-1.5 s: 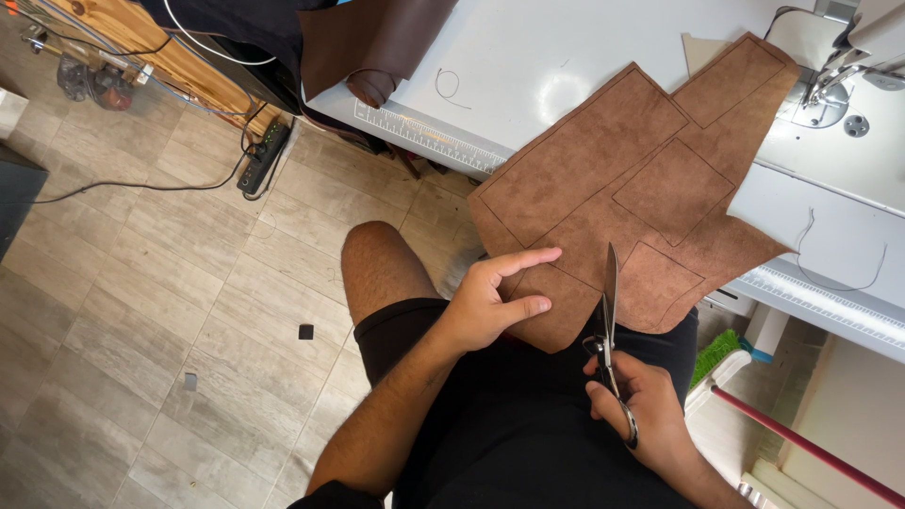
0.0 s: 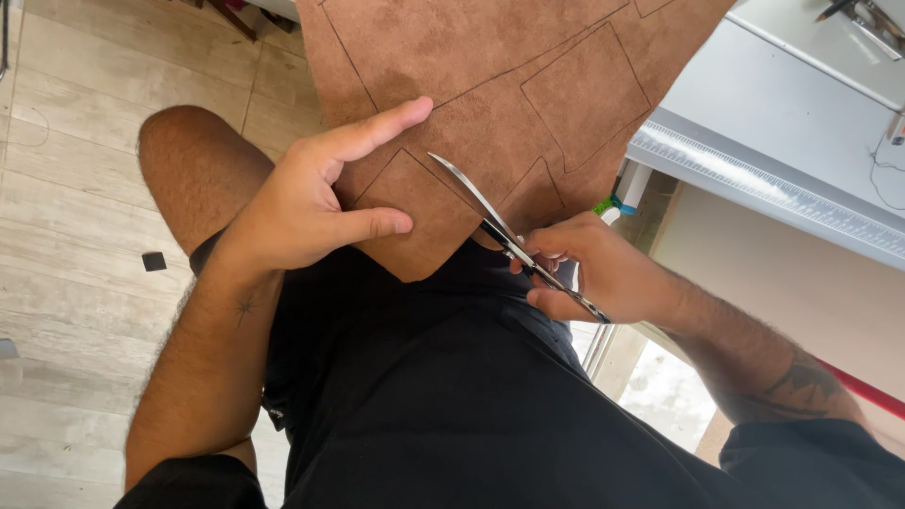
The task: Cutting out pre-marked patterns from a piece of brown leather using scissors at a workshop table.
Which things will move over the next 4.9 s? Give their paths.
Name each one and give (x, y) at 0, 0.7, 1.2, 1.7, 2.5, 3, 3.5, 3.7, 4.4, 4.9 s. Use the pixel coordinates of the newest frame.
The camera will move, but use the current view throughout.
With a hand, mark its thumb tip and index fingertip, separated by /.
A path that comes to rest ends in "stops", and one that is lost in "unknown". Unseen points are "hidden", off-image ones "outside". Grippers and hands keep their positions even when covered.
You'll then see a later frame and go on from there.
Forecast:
brown leather piece with marked patterns: (488, 99) (487, 106) (482, 108) (486, 113) (483, 115) (497, 119) (500, 125) (501, 126) stops
left hand: (413, 226)/(420, 106) (410, 228)/(423, 107) (409, 229)/(420, 105) (417, 238)/(428, 118) (415, 220)/(416, 109) (427, 220)/(437, 107) (432, 226)/(434, 106) (434, 228)/(436, 108) (439, 227)/(426, 86) (442, 229)/(428, 86)
right hand: (525, 295)/(519, 278) (541, 287)/(526, 284) (546, 288)/(526, 283) (525, 286)/(515, 278) (531, 287)/(519, 282) (516, 285)/(510, 277) (525, 280)/(508, 274) (527, 285)/(513, 279) (505, 286)/(511, 278) (521, 282)/(523, 278)

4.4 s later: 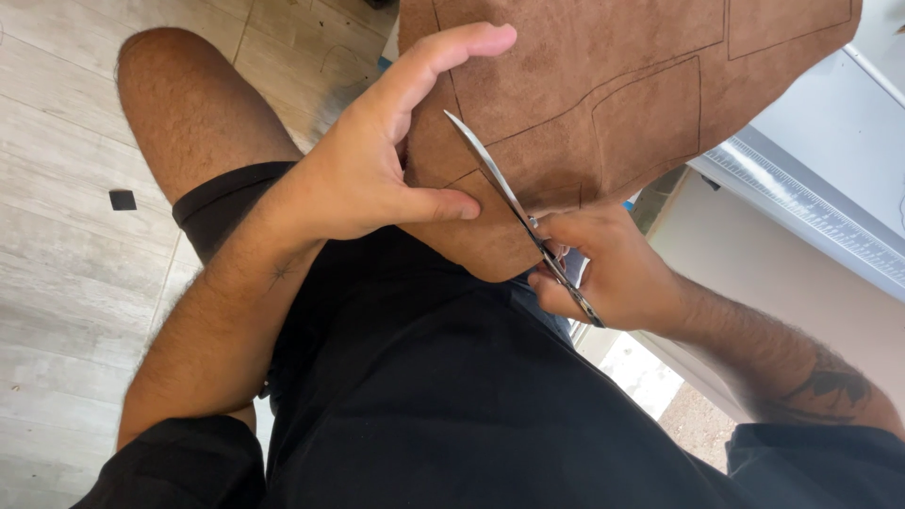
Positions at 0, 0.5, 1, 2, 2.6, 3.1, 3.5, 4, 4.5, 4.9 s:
metal scissors: (537, 236) (534, 236) (545, 216) (487, 197) (486, 246) (512, 282) (563, 291) (569, 294) (570, 298) (559, 291)
brown leather piece with marked patterns: (580, 102) (581, 108) (592, 64) (503, 52) (462, 62) outside outside outside outside (483, 11)
left hand: (488, 206)/(500, 39) (490, 209)/(503, 39) (457, 177)/outside (404, 142)/(272, 36) (409, 102)/outside (534, 157)/outside unknown
right hand: (533, 276)/(541, 267) (549, 273)/(553, 269) (540, 256)/(563, 256) (444, 257)/(438, 239) (445, 299)/(441, 282) (490, 332)/(480, 309) (529, 337)/(517, 300) (536, 348)/(531, 315) (541, 352)/(532, 318) (536, 344)/(528, 315)

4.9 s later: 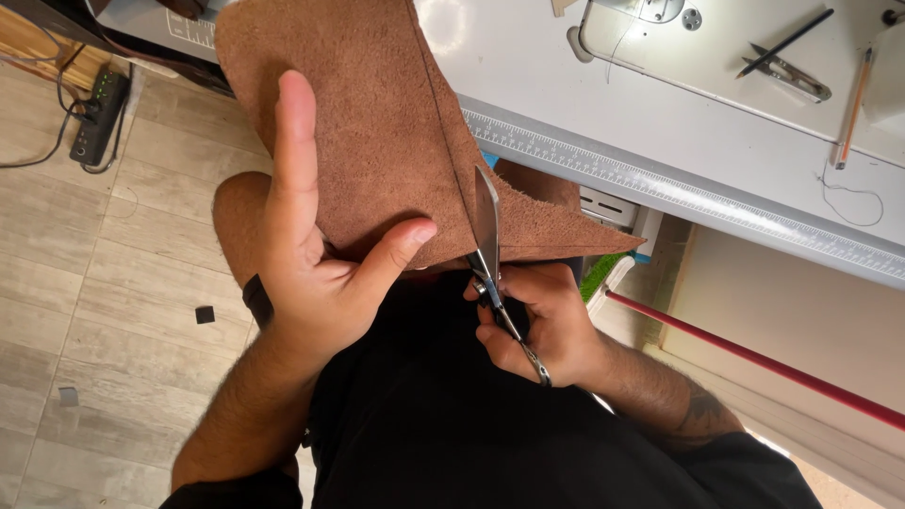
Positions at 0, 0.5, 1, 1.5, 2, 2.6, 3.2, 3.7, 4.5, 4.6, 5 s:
brown leather piece with marked patterns: (371, 130) (372, 139) (372, 148) (364, 148) (386, 153) (395, 160) (397, 163) (372, 156) (391, 167) stops
left hand: (430, 219)/(292, 94) (433, 216)/(276, 83) (436, 219)/(273, 81) (421, 214)/(256, 73) (440, 204)/(327, 84) (444, 208)/(346, 108) (443, 214)/(342, 106) (410, 186)/(289, 57) (440, 206)/(323, 94) (439, 208)/(320, 93) (438, 211)/(315, 98)
right hand: (481, 326)/(472, 305) (486, 320)/(477, 312) (483, 314)/(475, 312) (483, 320)/(473, 314) (474, 326)/(468, 307) (479, 309)/(470, 290) (481, 308)/(475, 300) (475, 304)/(473, 301) (480, 302)/(491, 309) (480, 301)/(493, 310) (481, 306)/(480, 305)

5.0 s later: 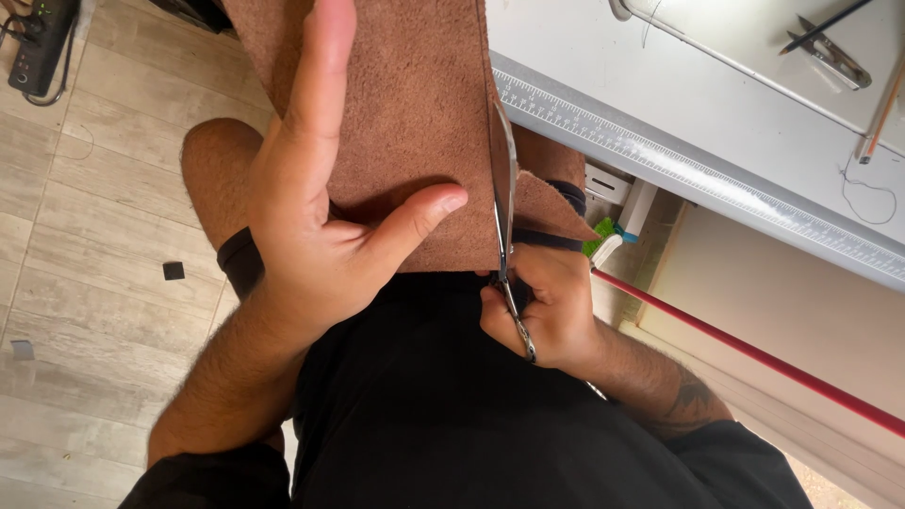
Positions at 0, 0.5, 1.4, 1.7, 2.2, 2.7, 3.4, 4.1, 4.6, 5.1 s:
brown leather piece with marked patterns: (410, 127) (415, 128) (425, 138) (411, 132) (419, 132) (427, 138) (401, 133) (417, 156) stops
left hand: (464, 181)/(328, 25) (470, 156)/outside (474, 168)/(372, 29) (460, 161)/(353, 17) (459, 151)/(364, 19) (468, 161)/(376, 47) (442, 159)/(335, 15) (459, 169)/(360, 40) (460, 171)/(359, 47) (455, 178)/(366, 46)
right hand: (493, 288)/(492, 286) (486, 289)/(493, 295) (491, 278)/(503, 280) (495, 283)/(520, 297) (493, 286)/(523, 287) (490, 280)/(516, 285) (488, 283)/(508, 293) (473, 268)/(509, 278) (484, 276)/(512, 291) (494, 283)/(510, 293)

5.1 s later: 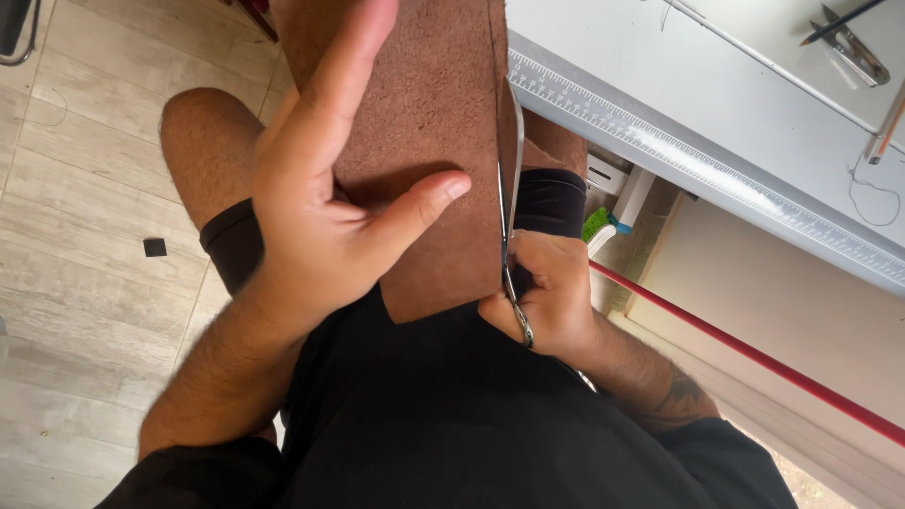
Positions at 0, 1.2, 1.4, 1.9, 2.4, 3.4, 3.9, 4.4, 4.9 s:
brown leather piece with marked patterns: (424, 139) (420, 131) (422, 133) (423, 139) (417, 118) (430, 130) (433, 130) (458, 144) (460, 144)
left hand: (467, 164)/(375, 8) (465, 150)/(369, 21) (467, 152)/(376, 25) (465, 158)/(370, 26) (474, 134)/(419, 21) (478, 159)/(405, 41) (480, 166)/(408, 46) (495, 178)/(437, 64) (495, 179)/(433, 65)
right hand: (496, 275)/(513, 286) (484, 273)/(484, 273) (482, 273)/(486, 274) (486, 274)/(501, 277) (482, 274)/(474, 264) (484, 271)/(474, 259) (482, 272)/(474, 258) (496, 264)/(480, 238) (492, 264)/(489, 249)

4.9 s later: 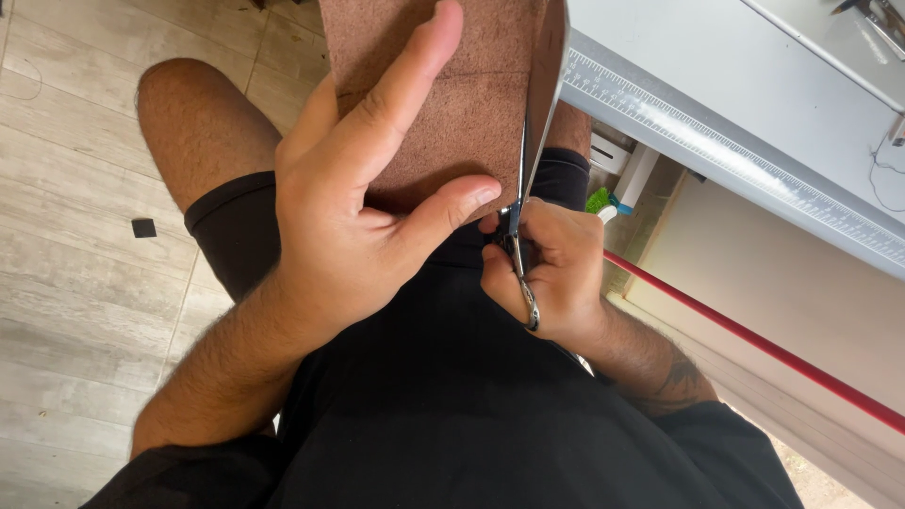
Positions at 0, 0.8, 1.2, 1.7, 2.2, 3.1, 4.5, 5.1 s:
metal scissors: (518, 205) (527, 195) (525, 202) (517, 238) (512, 236) (512, 227) (515, 232) (515, 237)
brown leather piece with marked patterns: (460, 124) (467, 130) (447, 119) (424, 178) (417, 185) stops
left hand: (497, 163)/(429, 31) (506, 185)/(468, 53) (427, 111)/outside (418, 115)/outside (424, 122)/outside (424, 114)/outside (425, 121)/(349, 107) (423, 129)/(374, 117)
right hand: (493, 253)/(490, 237) (506, 243)/(519, 245) (502, 254)/(491, 233) (521, 273)/(499, 253) (517, 273)/(502, 254) (520, 260)/(506, 248) (527, 268)/(515, 254) (529, 268)/(518, 260)

